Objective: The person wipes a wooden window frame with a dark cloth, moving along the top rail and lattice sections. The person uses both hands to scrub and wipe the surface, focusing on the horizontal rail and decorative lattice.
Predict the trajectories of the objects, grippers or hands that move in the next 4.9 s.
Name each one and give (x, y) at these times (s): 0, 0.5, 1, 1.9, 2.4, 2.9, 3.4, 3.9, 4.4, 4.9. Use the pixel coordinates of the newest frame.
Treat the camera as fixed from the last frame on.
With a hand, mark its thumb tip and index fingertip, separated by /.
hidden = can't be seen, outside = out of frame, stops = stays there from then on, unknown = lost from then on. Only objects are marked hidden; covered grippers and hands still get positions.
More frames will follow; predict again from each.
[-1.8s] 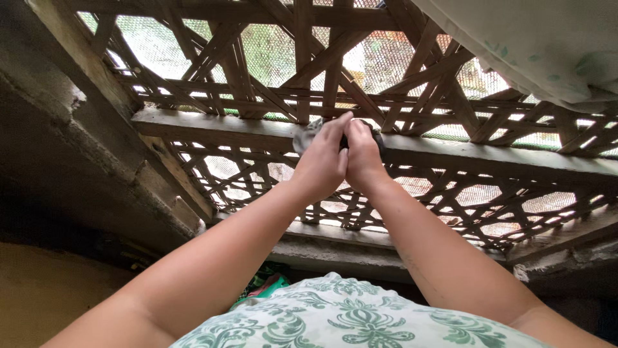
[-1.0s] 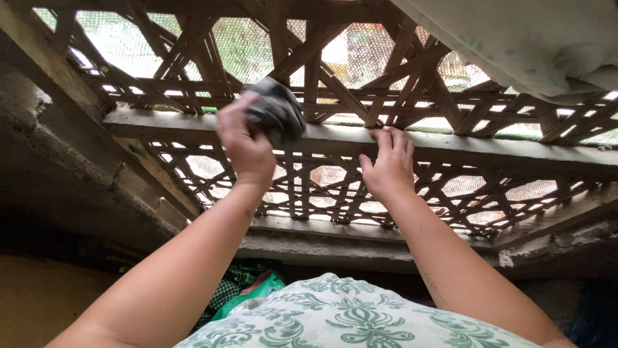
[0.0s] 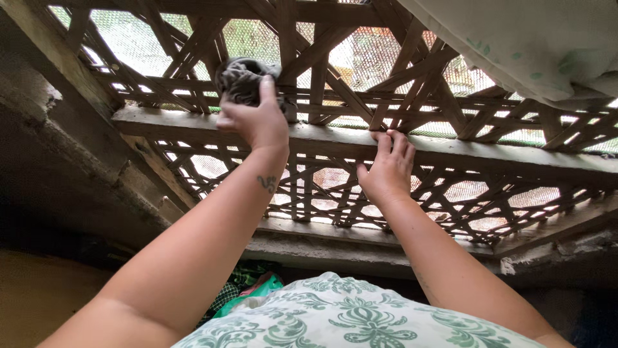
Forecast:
dark gray cloth: (247, 83) (207, 85) (198, 84) (186, 73) (193, 83) (210, 84) (204, 59) (208, 42) (213, 45) (204, 53)
left hand: (268, 81)/(235, 92) (211, 88)/(204, 102) (219, 80)/(207, 83) (212, 80)/(195, 67) (216, 100)/(198, 77) (230, 93)/(212, 71) (231, 73)/(214, 50) (224, 62)/(207, 39) (227, 67)/(213, 45) (222, 76)/(202, 49)
right hand: (360, 165)/(376, 135) (360, 166)/(376, 134) (358, 166)/(374, 136) (361, 166)/(376, 136) (303, 176)/(317, 128) (302, 182)/(314, 127) stops

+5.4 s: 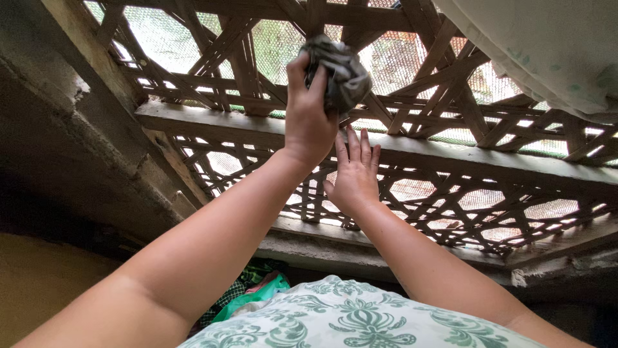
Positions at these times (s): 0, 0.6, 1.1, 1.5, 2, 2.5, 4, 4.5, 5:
dark gray cloth: (336, 73) (350, 70) (222, 79) (249, 100) (352, 178) (400, 179) (430, 134) (483, 137) (499, 166)
left hand: (341, 97)/(332, 63) (344, 99)/(345, 63) (229, 93)/(218, 70) (257, 111)/(258, 96) (354, 173)/(365, 161) (354, 143)/(343, 122) (349, 194)/(350, 135) stops
right hand: (325, 184)/(340, 131) (327, 184)/(341, 134) (327, 184)/(340, 130) (325, 186)/(341, 130) (407, 142)/(396, 133) (418, 147)/(412, 141) (438, 140)/(430, 120) (492, 137)/(496, 116) (519, 159)/(529, 132)

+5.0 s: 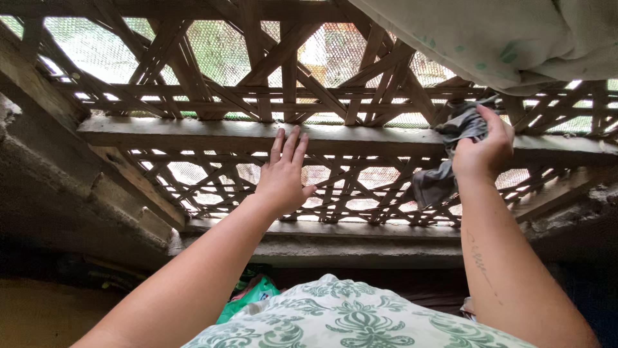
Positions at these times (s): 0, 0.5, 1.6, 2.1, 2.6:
dark gray cloth: (454, 145) (428, 156) (379, 154) (350, 180) (352, 175)
left hand: (313, 189)/(304, 132) (314, 190)/(307, 132) (340, 174)/(321, 143) (337, 167)/(341, 164) (347, 147)/(351, 150)
right hand: (471, 136)/(477, 108) (434, 148)/(428, 132) (392, 140)/(397, 118) (382, 163)/(373, 171) (350, 191)/(357, 144)

